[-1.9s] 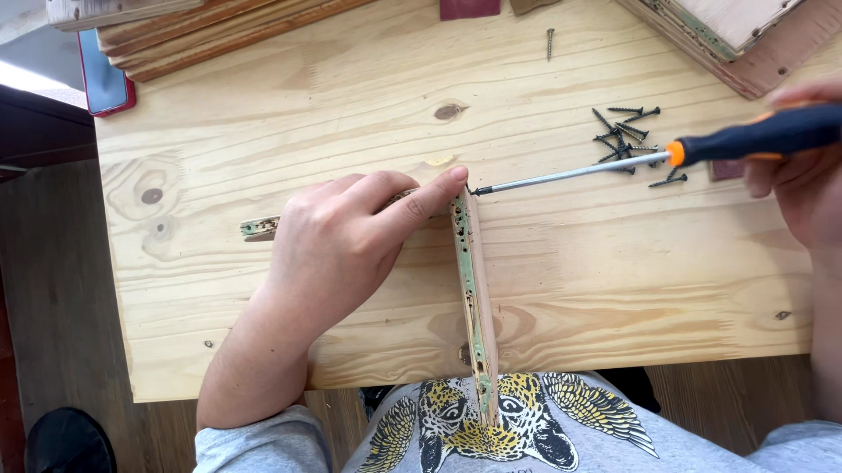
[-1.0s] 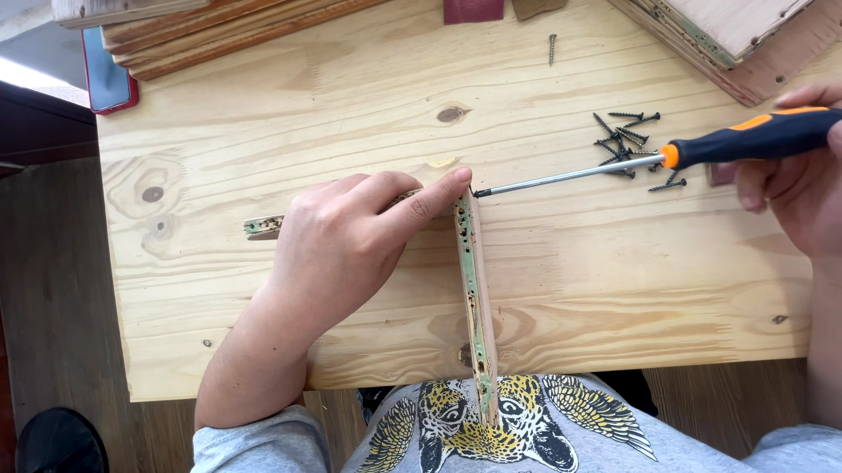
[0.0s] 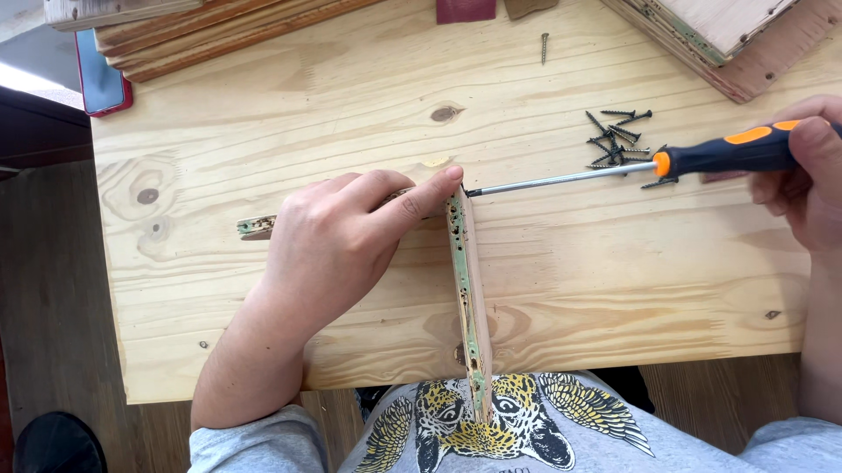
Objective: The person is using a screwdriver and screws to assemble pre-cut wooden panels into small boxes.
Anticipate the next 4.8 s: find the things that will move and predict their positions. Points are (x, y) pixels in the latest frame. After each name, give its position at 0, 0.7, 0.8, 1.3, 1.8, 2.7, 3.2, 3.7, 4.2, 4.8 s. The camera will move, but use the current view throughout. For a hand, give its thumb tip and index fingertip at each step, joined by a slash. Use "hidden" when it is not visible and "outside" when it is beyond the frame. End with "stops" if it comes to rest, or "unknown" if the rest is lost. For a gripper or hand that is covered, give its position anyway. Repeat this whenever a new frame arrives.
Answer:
black and orange screwdriver: (662, 164) (640, 253) (623, 261) (609, 270) (609, 270) (609, 270) (609, 270) (625, 238) (660, 214) (647, 223)
black screw: hidden (650, 191) (650, 191) (649, 189) (577, 197) hidden hidden hidden (472, 209) (472, 209)
left hand: (379, 192)/(453, 175) (379, 209)/(440, 187) (380, 208)/(441, 188) (402, 204)/(445, 182) (395, 200)/(452, 181) (387, 195)/(451, 177) (392, 209)/(450, 180) (378, 211)/(445, 187) (374, 204)/(447, 183) (375, 197)/(450, 181)
right hand: (794, 126)/(764, 125) (720, 297)/(743, 262) (687, 302)/(701, 277) (665, 195)/(663, 186) (592, 201)/(587, 198) (486, 208)/(477, 208) (497, 206)/(481, 189) (649, 282)/(670, 267) (696, 224)/(705, 198) (674, 236)/(685, 211)

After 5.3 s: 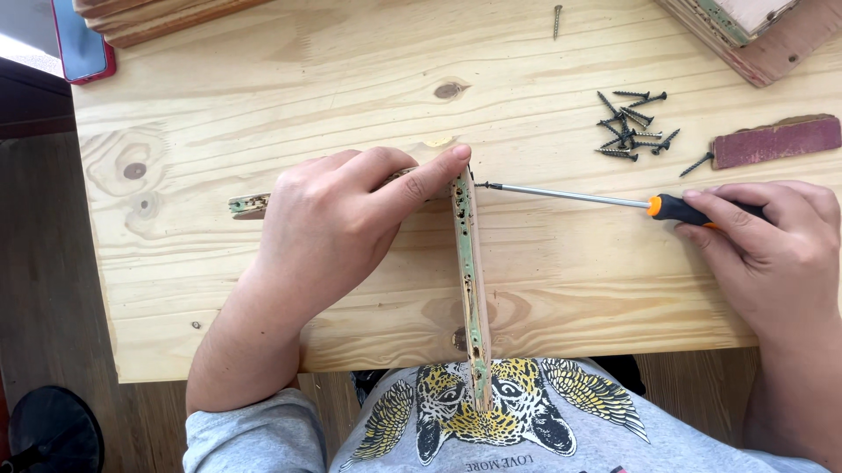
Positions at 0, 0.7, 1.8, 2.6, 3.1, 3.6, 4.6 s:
black and orange screwdriver: (655, 205) (659, 159) (657, 146) (653, 145) (650, 151) (651, 154) (680, 114)
left hand: (377, 176)/(460, 156) (383, 170)/(460, 148) (375, 166)/(458, 148) (381, 166)/(458, 145) (383, 165)/(456, 145) (379, 166)/(455, 145) (379, 169)/(448, 144)
right hand: (684, 216)/(697, 190) (701, 168)/(707, 131) (780, 132)/(777, 100) (819, 110)/(774, 87) (797, 104)/(767, 119) (787, 118)/(771, 118) (811, 140)/(821, 101)

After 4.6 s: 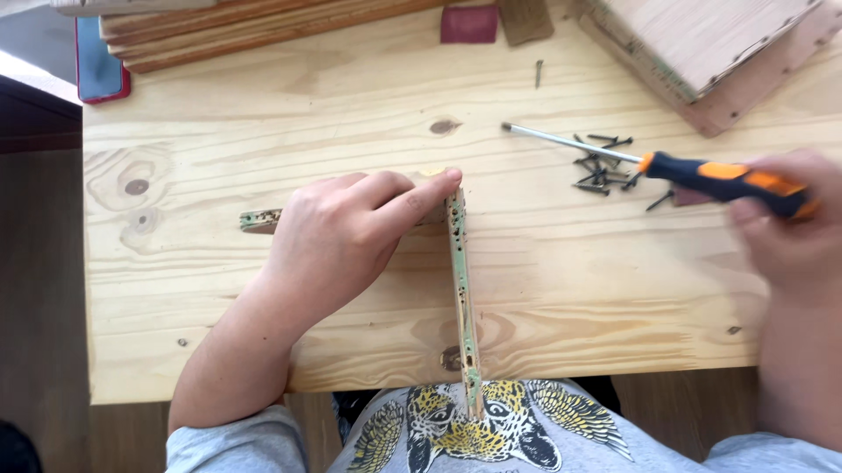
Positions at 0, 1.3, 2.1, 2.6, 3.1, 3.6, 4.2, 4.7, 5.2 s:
black and orange screwdriver: (646, 163) (579, 195) stops
small plywood panel with drilled holes: (697, 26) (767, 13) (189, 204) (284, 133) (305, 153) stops
square plywood panel: (750, 79) (750, 79) (750, 79) outside (762, 137) (339, 471) (344, 377) (344, 369) (317, 283)
left hand: (386, 198)/(450, 179) (399, 224)/(433, 160) (104, 235)/(68, 224) (229, 159)/(238, 158) (195, 194)/(214, 147) outside (262, 412)/(246, 384) (264, 404)/(248, 379) (278, 374)/(278, 330)
right hand: (754, 189)/(760, 158) (798, 97)/(824, 56) (799, 66)/outside (671, 78)/(697, 36) outside outside (623, 373)/(629, 356) (555, 344)/(561, 318) (557, 343)/(562, 317)

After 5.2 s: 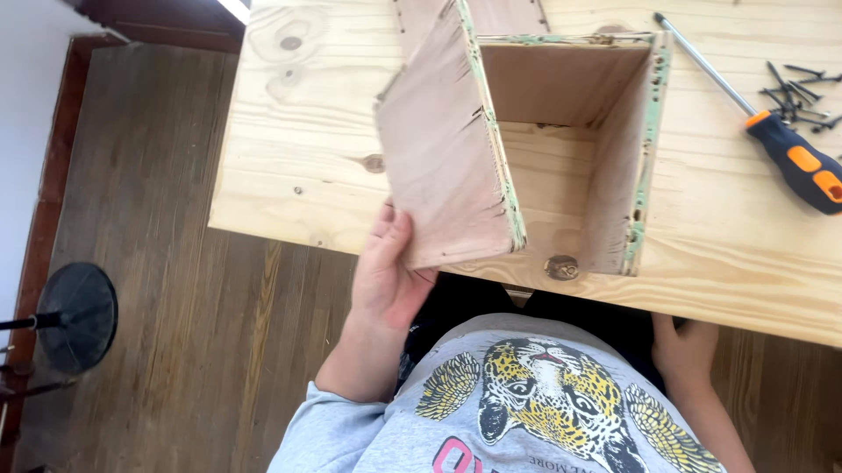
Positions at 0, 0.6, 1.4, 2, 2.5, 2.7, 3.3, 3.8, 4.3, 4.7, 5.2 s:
square plywood panel: (447, 151) (447, 149) (404, 226) (459, 228) (484, 229) (492, 228) (503, 234) (507, 235) (507, 236) (499, 229) (497, 247)
left hand: (402, 212)/(404, 180) (411, 217)/(417, 189) (411, 263)/(401, 230) (466, 257)/(473, 231) (529, 262)/(520, 235) (537, 258)/(523, 228) (555, 265)/(535, 232) (550, 265)/(534, 230) (389, 319)/(341, 309) (400, 309)/(399, 300) (546, 250)/(569, 221)
right hand: (658, 296)/(669, 274) (647, 294)/(661, 270) (643, 291)/(659, 264) (646, 330)/(671, 311) (694, 359)/(716, 222) (686, 376)/(694, 214) (618, 372)/(650, 223) (590, 295)/(627, 223) (587, 268)/(597, 234) (594, 260)/(598, 228) (596, 274)/(600, 233)

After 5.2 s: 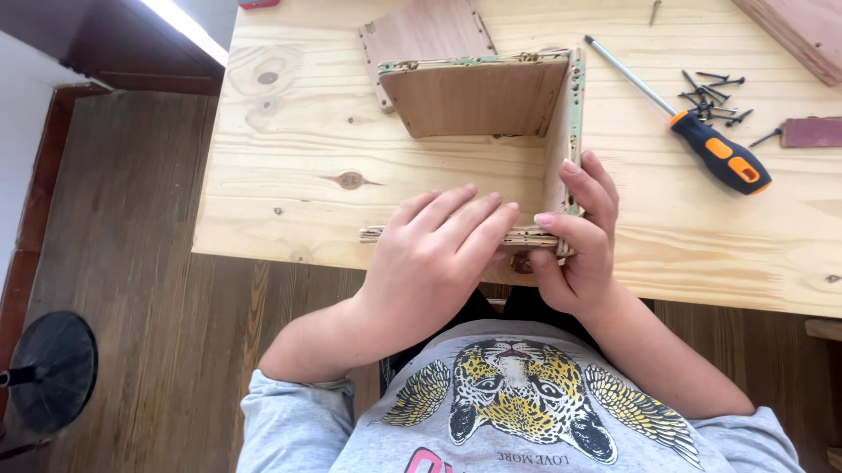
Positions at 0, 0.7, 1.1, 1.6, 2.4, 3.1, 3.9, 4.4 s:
square plywood panel: (454, 236) (466, 232) (474, 226) (471, 222) (468, 218) (467, 221) (462, 224) (459, 223)
left hand: (496, 235)/(513, 207) (542, 252)/(544, 209) (552, 227)/(585, 208) (560, 224)/(592, 218) (548, 214)/(593, 206) (554, 227)/(587, 217) (558, 228)/(586, 214) (563, 226)/(585, 215)
right hand: (545, 256)/(545, 219) (561, 308)/(592, 185) (607, 336)/(602, 186) (632, 328)/(622, 177) (635, 317)/(621, 179) (630, 324)/(641, 184) (751, 126)/(751, 121) (738, 119)/(754, 118)

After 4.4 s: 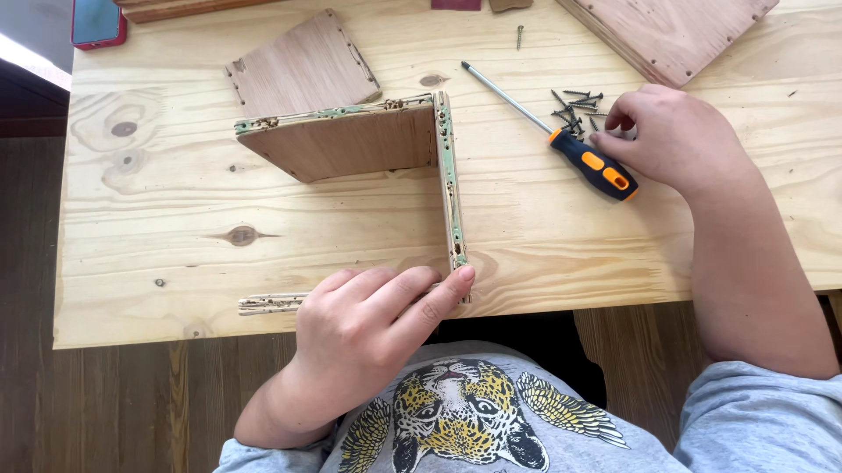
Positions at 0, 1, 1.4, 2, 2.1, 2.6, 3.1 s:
black and orange screwdriver: (554, 135) (554, 135) (554, 135) (554, 135) (554, 135) (618, 155) (686, 294)
square plywood panel: (345, 301) (362, 297) (358, 299) (354, 304) stops
right hand: (601, 137)/(614, 133) (503, 289)/(506, 282) (494, 297)/(494, 289) (543, 301)/(523, 256) (576, 239)/(582, 201) (677, 194)/(683, 175) (766, 291)/(737, 300)

